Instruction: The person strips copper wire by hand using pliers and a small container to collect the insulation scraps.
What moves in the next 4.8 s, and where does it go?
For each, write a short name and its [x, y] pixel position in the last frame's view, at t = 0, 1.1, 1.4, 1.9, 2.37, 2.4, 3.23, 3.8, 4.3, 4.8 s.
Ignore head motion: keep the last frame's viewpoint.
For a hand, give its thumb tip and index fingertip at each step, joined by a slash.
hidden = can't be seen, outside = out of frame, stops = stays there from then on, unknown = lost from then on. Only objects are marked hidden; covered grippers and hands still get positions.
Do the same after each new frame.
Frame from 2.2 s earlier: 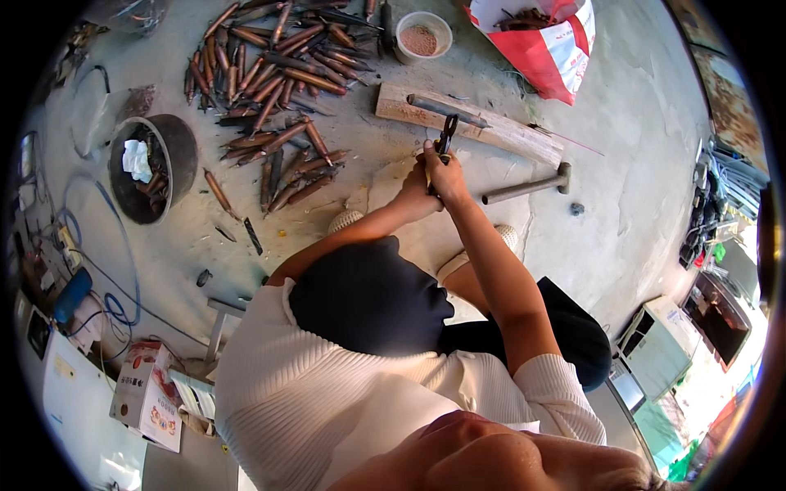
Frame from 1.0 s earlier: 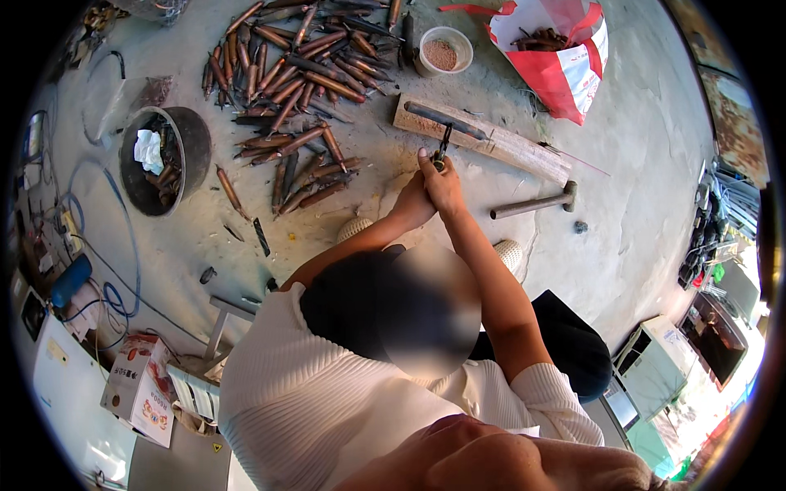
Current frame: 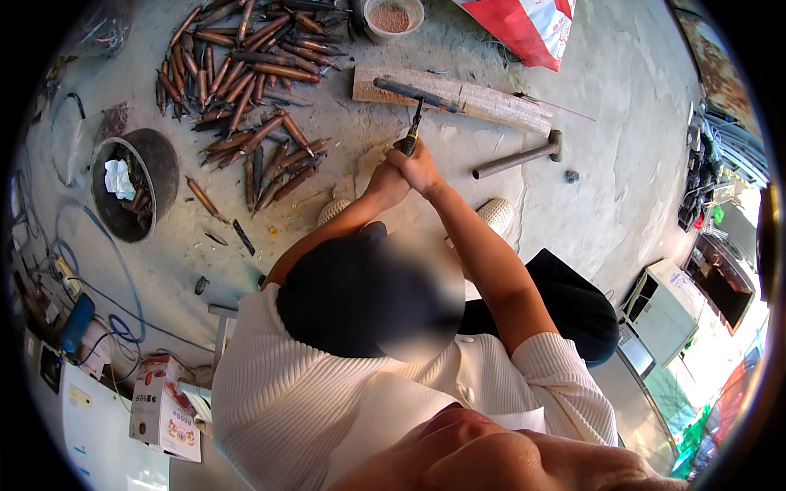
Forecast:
yellow and black pliers: [410, 135] [386, 127] [388, 129] [397, 132] [414, 129] [414, 129] [415, 126] [411, 121] [409, 121] [436, 122]
blackened copper tube: [416, 95] [368, 77] [369, 88] [377, 99] [405, 96] [406, 96] [405, 95] [401, 91] [398, 90] [409, 85]
left hand: [415, 166]/[411, 155] [374, 126]/[408, 134] [395, 139]/[405, 135] [423, 148]/[408, 136] [432, 156]/[417, 140] [432, 157]/[418, 141] [427, 147]/[419, 157] [426, 140]/[420, 150] [426, 137]/[424, 146] [403, 93]/[378, 75]
right hand: [387, 153]/[396, 147] [387, 179]/[408, 132] [386, 193]/[397, 150] [397, 162]/[397, 148] [400, 165]/[399, 159] [401, 165]/[399, 158] [404, 157]/[407, 149] [407, 147]/[413, 146] [407, 149]/[417, 145] [433, 144]/[446, 140]

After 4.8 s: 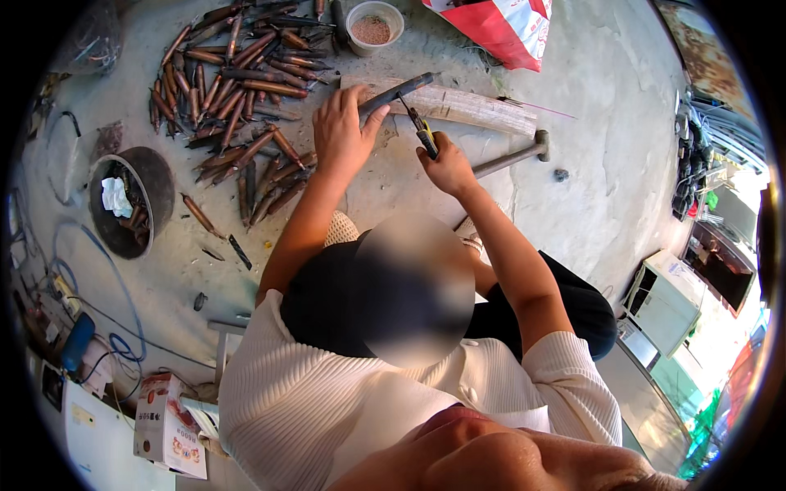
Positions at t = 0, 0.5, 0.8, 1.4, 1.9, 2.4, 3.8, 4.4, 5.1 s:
yellow and black pliers: [421, 129] [406, 137] [408, 127] [409, 119] [406, 103] [415, 67] [424, 39] [411, 45] [403, 34]
blackened copper tube: [393, 95] [367, 85] [366, 87] [368, 84] [365, 70] [369, 34] [382, 4] [375, 11] [367, 4]
left hand: [386, 102]/[362, 86] [361, 105]/[356, 113] [355, 108]/[351, 119] [359, 107]/[351, 116] [357, 94]/[344, 99] [358, 55]/[351, 70] [366, 19]/[363, 49] [368, 23]/[352, 40] [360, 9]/[346, 39]
right hand: [420, 151]/[433, 146] [415, 169]/[411, 149] [411, 155]/[419, 147] [414, 143]/[422, 119] [412, 127]/[422, 113] [416, 89]/[431, 81] [427, 61]/[443, 57] [424, 65]/[431, 60] [415, 57]/[414, 52]

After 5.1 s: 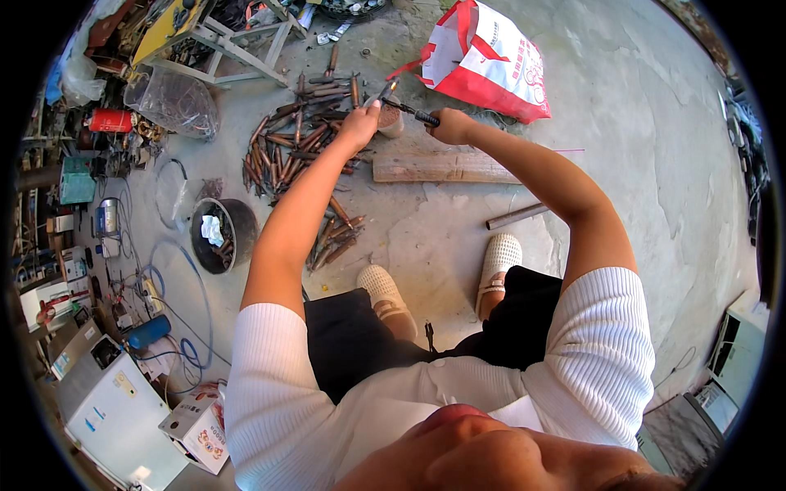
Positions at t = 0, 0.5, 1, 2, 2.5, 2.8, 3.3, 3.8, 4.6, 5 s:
yellow and black pliers: [418, 114] [433, 123] [439, 113] [407, 123] [417, 128] [433, 132] [415, 119] stops
blackened copper tube: [382, 96] [380, 100] [377, 105] [376, 106] [382, 95] [370, 107] [366, 105] [371, 103] stops
left hand: [375, 101]/[375, 126] [373, 105]/[377, 124] [368, 117]/[361, 120] [383, 117]/[384, 120] [382, 111]/[392, 117] [363, 115]/[372, 123] [360, 111]/[372, 115] [366, 114]/[371, 116] [370, 114]/[376, 119] [385, 125]/[370, 130]
right hand: [429, 132]/[431, 128] [450, 139]/[445, 140] [455, 134]/[448, 128] [402, 148]/[395, 141] [404, 147]/[404, 154] [425, 154]/[441, 160] [421, 138]/[426, 130] [419, 132]/[427, 119] stops

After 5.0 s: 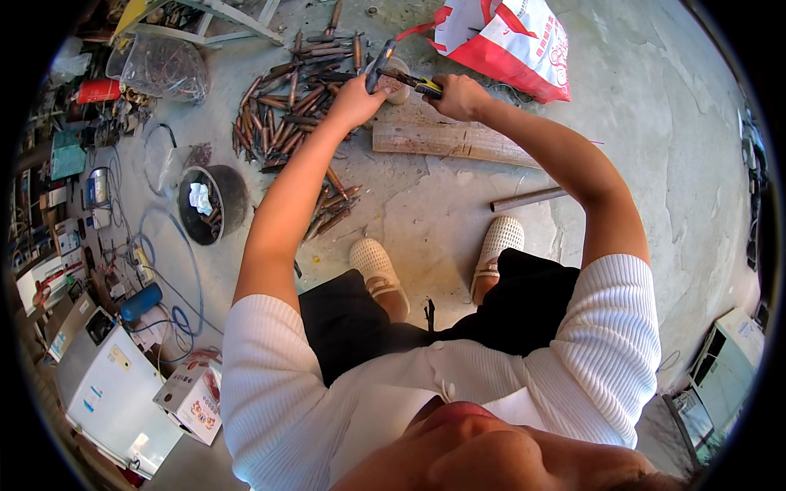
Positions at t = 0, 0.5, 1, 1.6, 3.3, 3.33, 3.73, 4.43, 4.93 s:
yellow and black pliers: [418, 83] [414, 68] [442, 101] [448, 93] [478, 128] stops
blackened copper tube: [378, 66] [375, 54] [358, 85] [378, 62] [383, 68] [382, 69] [379, 68] [383, 58] [379, 71]
left hand: [387, 91]/[371, 95] [373, 82]/[365, 79] [352, 98]/[348, 84] [369, 89]/[357, 78] [376, 81]/[363, 62] [374, 81]/[361, 62] [363, 73]/[350, 61] [362, 79]/[347, 57] [336, 82]/[327, 66]
right hand: [427, 100]/[437, 93] [429, 82]/[436, 75] [461, 92]/[466, 86] [456, 111]/[471, 91] [384, 67]/[395, 52] [385, 67]/[395, 52] [389, 67]/[400, 58] [385, 66]/[398, 57] [386, 74]/[392, 64]

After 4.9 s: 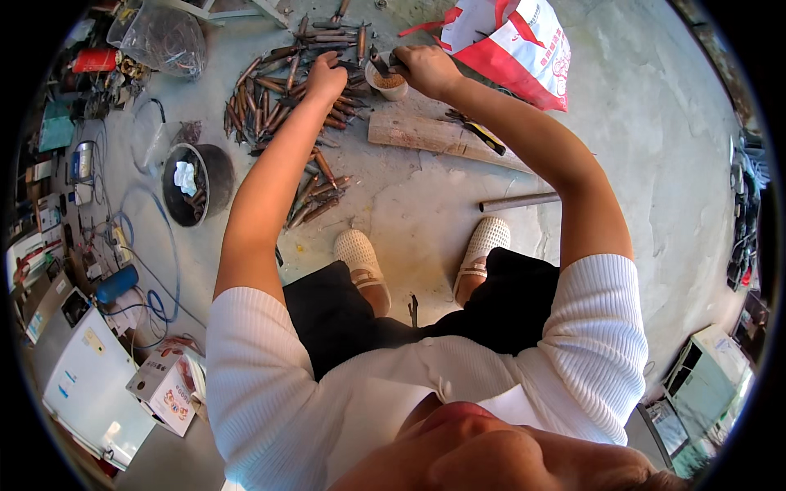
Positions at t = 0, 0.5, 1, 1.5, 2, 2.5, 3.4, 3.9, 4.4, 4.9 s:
yellow and black pliers: [478, 130] [478, 130] [478, 130] [480, 129] [489, 115] [487, 104] [425, 151] [431, 162] [455, 161] [442, 156]
blackened copper tube: [387, 64] [427, 9] hidden hidden hidden hidden hidden hidden hidden hidden
shiny copper tube: [332, 123] [332, 123] [332, 123] [332, 123] [331, 124] [332, 126] [400, 158] [403, 151] [398, 137] [400, 136]
left hand: [341, 70]/[333, 54] [299, 67]/[300, 63] [289, 88]/[292, 83] [319, 120]/[319, 109] [323, 123]/[330, 114] [330, 127]/[335, 119] [400, 140]/[413, 148] [400, 131]/[413, 146] [399, 134]/[408, 131] [402, 146]/[409, 138]
right hand: [394, 68]/[400, 58] [441, 18]/[445, 10] [471, 126]/[482, 90] [482, 148]/[495, 112] [489, 121]/[494, 113] [501, 116]/[496, 110] [429, 157]/[414, 163] [413, 175]/[405, 182] [438, 170]/[448, 186] [440, 179]/[448, 171]

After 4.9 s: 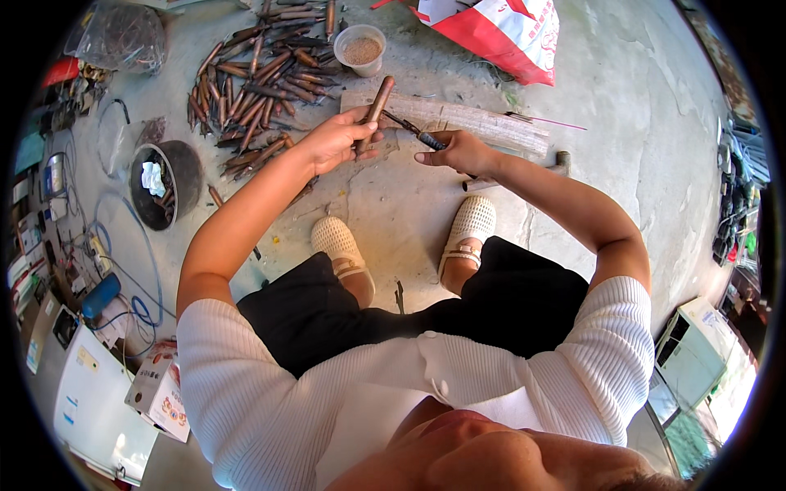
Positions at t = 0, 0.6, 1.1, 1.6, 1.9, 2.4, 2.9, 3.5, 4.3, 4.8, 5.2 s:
shiny copper tube: [373, 114] [377, 118] [380, 122] [379, 119] [379, 120] [380, 120] [384, 112] [399, 95] [395, 81] [402, 107] [405, 110]
left hand: [375, 125]/[383, 115] [380, 129]/[384, 119] [381, 131]/[386, 123] [379, 128]/[386, 124] [379, 130]/[385, 124] [378, 132]/[384, 125] [382, 128]/[388, 121] [391, 109]/[397, 107] [451, 187]/[432, 153] [454, 198]/[449, 183] [460, 198]/[453, 191]
right hand: [419, 159]/[427, 149] [426, 167]/[423, 154] [427, 171]/[422, 157] [426, 167]/[425, 158] [425, 167]/[428, 161] [423, 168]/[423, 162] [425, 165]/[424, 160] [425, 153]/[431, 153] [401, 138]/[405, 148] [416, 171]/[420, 168] [426, 170]/[434, 167]

